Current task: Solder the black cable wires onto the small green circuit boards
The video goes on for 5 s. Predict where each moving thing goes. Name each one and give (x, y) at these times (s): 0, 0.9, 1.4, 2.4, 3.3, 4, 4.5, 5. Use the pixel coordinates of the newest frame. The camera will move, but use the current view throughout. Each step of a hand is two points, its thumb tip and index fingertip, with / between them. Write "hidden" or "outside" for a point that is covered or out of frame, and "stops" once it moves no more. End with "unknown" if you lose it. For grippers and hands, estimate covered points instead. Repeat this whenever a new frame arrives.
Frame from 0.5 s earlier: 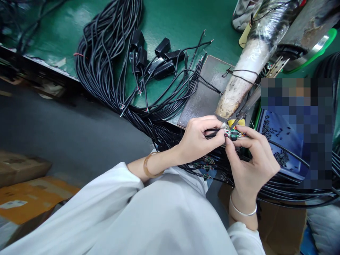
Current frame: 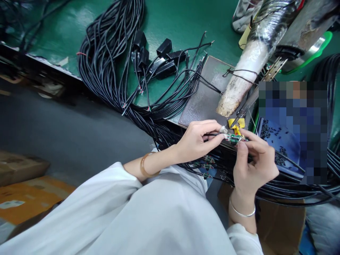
small green circuit board: (234, 138) (228, 137) (232, 133) (234, 140) (227, 152) (228, 157) (229, 148) (232, 140)
black cable ends: (214, 134) (210, 135) (214, 129) (214, 136) (212, 150) (213, 151) (212, 141) (212, 134)
thin silver solder wire: (253, 122) (253, 122) (253, 122) (253, 122) (266, 144) (285, 114) (276, 110) (289, 119)
left hand: (225, 137)/(222, 140) (220, 134)/(219, 139) (224, 129)/(222, 135) (225, 136)/(224, 141) (214, 158)/(209, 155) (218, 159)/(216, 158) (225, 148)/(217, 147) (222, 144)/(219, 142)
right hand: (240, 145)/(241, 144) (227, 144)/(230, 145) (231, 138)/(232, 140) (241, 144)/(246, 145) (236, 161)/(236, 156) (282, 139)/(286, 137) (275, 133)/(278, 131) (315, 150)/(329, 146)

